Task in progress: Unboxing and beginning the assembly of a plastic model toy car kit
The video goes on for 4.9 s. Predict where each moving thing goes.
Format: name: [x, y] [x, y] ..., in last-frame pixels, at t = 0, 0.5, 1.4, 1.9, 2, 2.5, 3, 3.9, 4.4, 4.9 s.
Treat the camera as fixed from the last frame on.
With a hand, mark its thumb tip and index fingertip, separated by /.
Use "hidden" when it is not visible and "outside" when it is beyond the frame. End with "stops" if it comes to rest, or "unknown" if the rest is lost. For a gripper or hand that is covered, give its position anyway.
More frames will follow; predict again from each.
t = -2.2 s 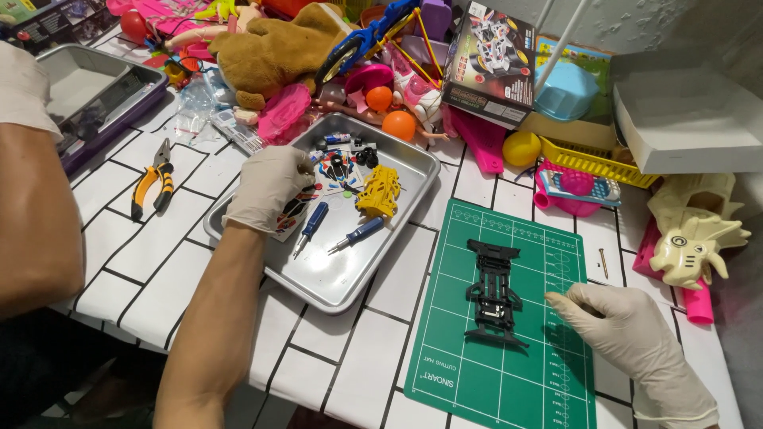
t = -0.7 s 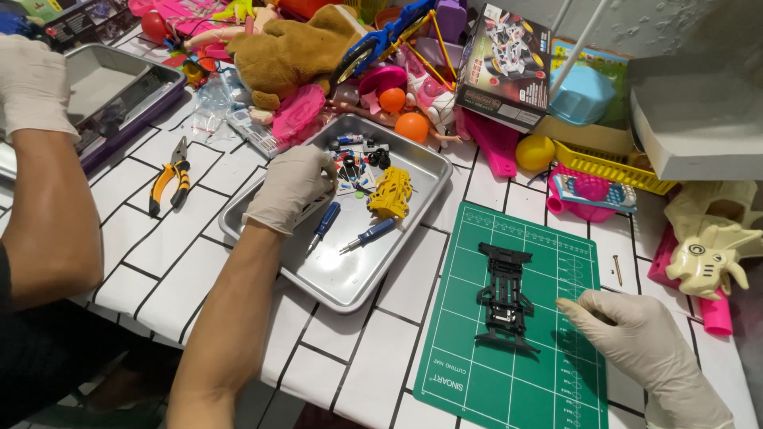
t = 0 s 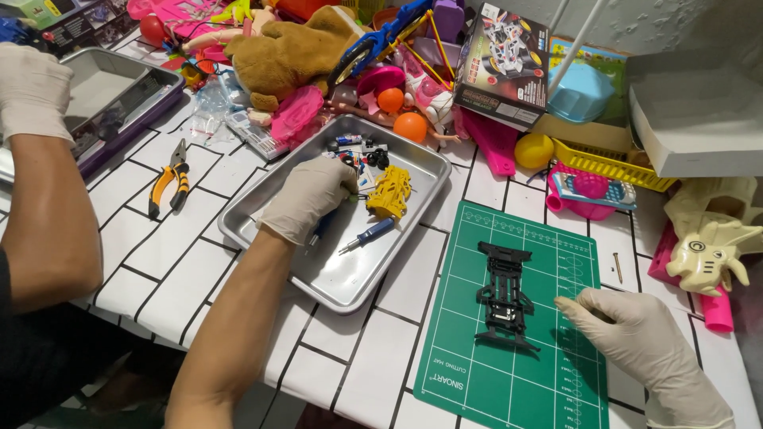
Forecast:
left hand: [342, 196]/[354, 194] [333, 160]/[343, 162] [340, 180]/[348, 169] [378, 211]/[387, 195] [383, 213]/[392, 195] [345, 202]/[356, 185] [347, 202]/[354, 199] [325, 185]/[336, 180] [326, 183]/[328, 180] [333, 161]/[328, 161]
right hand: [561, 307]/[595, 330] [563, 307]/[599, 330] [567, 306]/[602, 330] [567, 306]/[601, 330] [567, 305]/[605, 330] [566, 307]/[603, 332] [566, 305]/[603, 331] [567, 306]/[604, 331] [568, 305]/[605, 330] [572, 304]/[613, 329]

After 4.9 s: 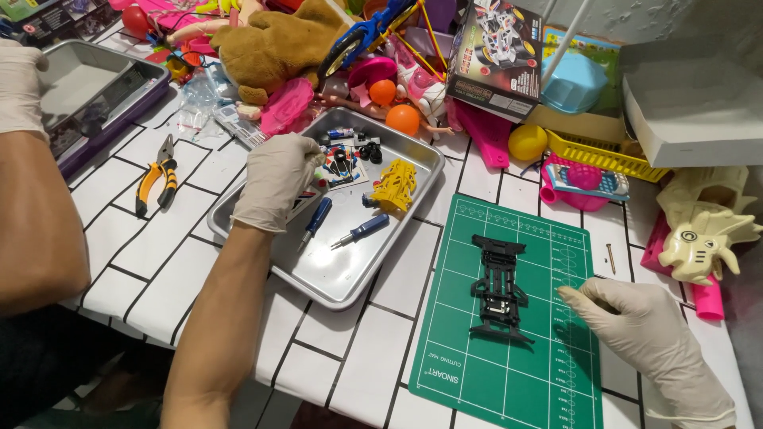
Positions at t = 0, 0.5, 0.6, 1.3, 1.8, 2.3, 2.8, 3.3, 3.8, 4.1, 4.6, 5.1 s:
tiny black plastic part: hidden hidden hidden hidden hidden hidden hidden [406, 176] [421, 203] [435, 216] [475, 256] hidden
left hand: [325, 155]/[319, 155] [321, 143]/[327, 144] [333, 138]/[323, 119] [348, 162]/[340, 155] [358, 163]/[357, 142] [347, 159]/[355, 154] [345, 152]/[356, 153] [404, 180]/[415, 169] [418, 206]/[425, 179] [431, 217]/[443, 195] [472, 257]/[489, 234] [520, 287]/[533, 270]
right hand: [566, 295]/[607, 320] [565, 297]/[571, 302] [566, 297]/[566, 288] [565, 291]/[566, 277] [568, 296]/[568, 280] [568, 294]/[568, 280] [568, 295]/[568, 280] [564, 293]/[566, 279] [564, 293]/[564, 279] [563, 293]/[563, 279] [553, 286]/[553, 267] [512, 298]/[521, 266]

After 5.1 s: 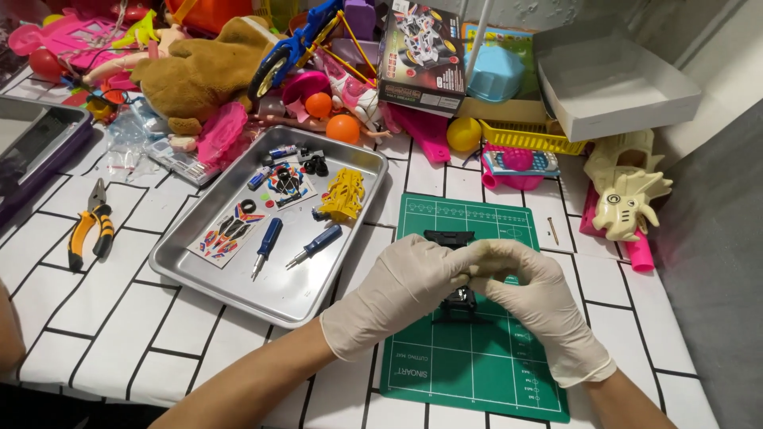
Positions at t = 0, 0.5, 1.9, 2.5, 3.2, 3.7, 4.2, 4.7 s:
left hand: [468, 272]/[476, 254] [447, 271]/[430, 208] [447, 265]/[441, 218] [447, 263]/[442, 217] [447, 267]/[438, 211] [448, 267]/[439, 212] [444, 258]/[442, 212] [316, 140]/[317, 130]
right hand: [465, 284]/[467, 252] [489, 259]/[486, 243] [461, 245]/[448, 226] [463, 245]/[447, 227] [457, 246]/[447, 219] [457, 246]/[444, 220] [473, 233]/[463, 212] [537, 249]/[542, 225]

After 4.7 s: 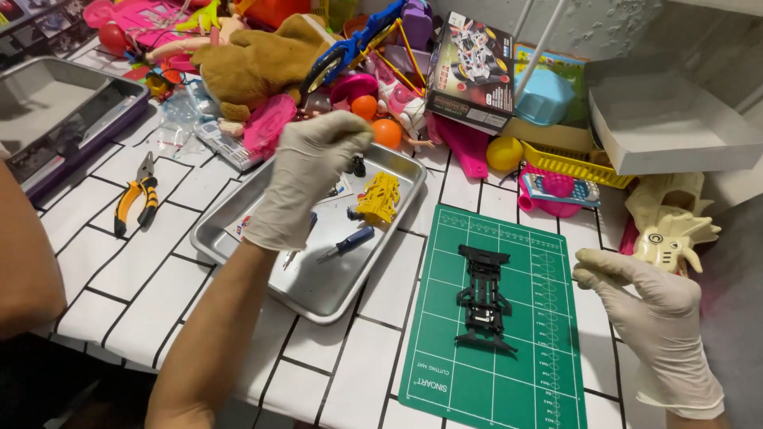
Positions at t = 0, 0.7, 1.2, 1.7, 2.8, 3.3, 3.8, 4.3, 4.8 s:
small colorful sticker sheet: [334, 178] [334, 178] [322, 191] hidden [342, 182] stops
black wheel hub: hidden hidden hidden hidden [358, 162] [391, 161] [483, 284] [492, 293] [494, 295]
left hand: [370, 140]/[373, 131] [318, 198]/[316, 200] [309, 183]/[318, 187] [374, 216]/[390, 186] [358, 171]/[364, 158] [390, 171]/[401, 153] [475, 295]/[496, 272] [484, 302]/[496, 282] [483, 301]/[498, 282]
right hand: [576, 277]/[585, 254] [577, 279]/[577, 254] [576, 279]/[575, 255] [563, 284]/[564, 256] [556, 286]/[543, 270] [550, 283]/[543, 267] [532, 293]/[523, 282] [510, 310]/[501, 296] [509, 310]/[502, 296]

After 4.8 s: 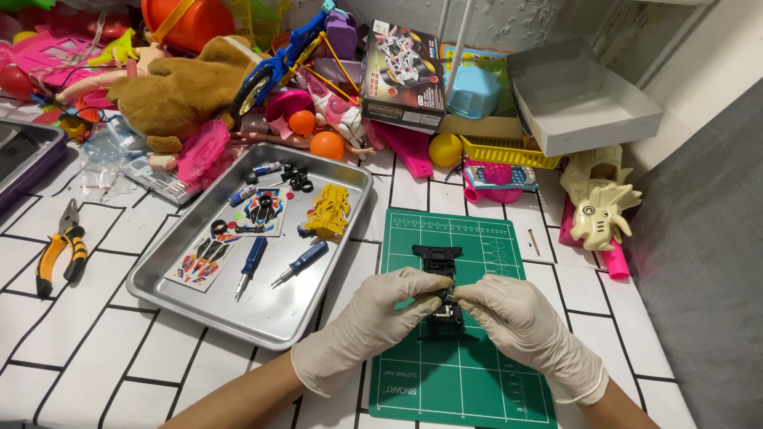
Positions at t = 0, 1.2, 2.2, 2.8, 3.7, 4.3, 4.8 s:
black wheel hub: [447, 294] [451, 302] [450, 298] [449, 306] [450, 303] [462, 299] [470, 296]
left hand: [437, 302]/[448, 281] [440, 309]/[450, 287] [442, 317]/[450, 275] [439, 319]/[447, 292] [441, 325]/[449, 290] [449, 317]/[462, 295] [355, 206]/[361, 183]
right hand: [463, 306]/[455, 293] [460, 306]/[448, 315] [462, 307]/[455, 319] [456, 309]/[445, 321] [461, 309]/[452, 321] [462, 316]/[445, 312] [479, 305]/[466, 303]

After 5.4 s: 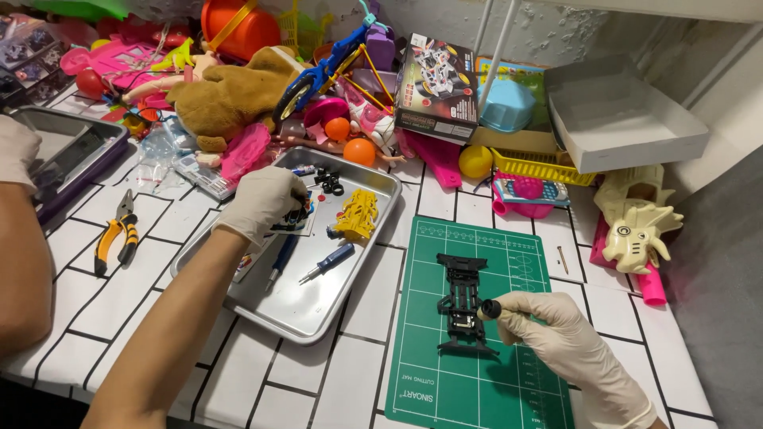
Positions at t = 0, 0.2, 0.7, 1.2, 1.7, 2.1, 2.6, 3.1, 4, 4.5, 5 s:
black wheel hub: [490, 309] [491, 309] [486, 302] [477, 310] [474, 314] [471, 315] [472, 315] [474, 311] [472, 312] [469, 314] [469, 318]
black rubber tire: [298, 197] [301, 194] [470, 287] [470, 307] [468, 313] [468, 315] [469, 314] [472, 311] [469, 312] stops
left hand: [296, 208]/[305, 196] [304, 202]/[305, 191] [470, 309]/[480, 270] [465, 324]/[475, 292] [462, 331]/[469, 295] [461, 331]/[468, 298] [461, 324]/[471, 298] [466, 327]/[475, 297] [464, 327]/[471, 295] [463, 332]/[464, 297] [464, 337]/[467, 299]
right hand: [499, 317]/[485, 317] [500, 317]/[488, 318] [494, 313]/[484, 302] [482, 321]/[475, 310] [477, 325]/[474, 315] [478, 326]/[474, 320] [479, 326]/[475, 314] [481, 322]/[478, 314] [480, 324]/[474, 313] [475, 323]/[471, 317] [475, 328]/[472, 318]

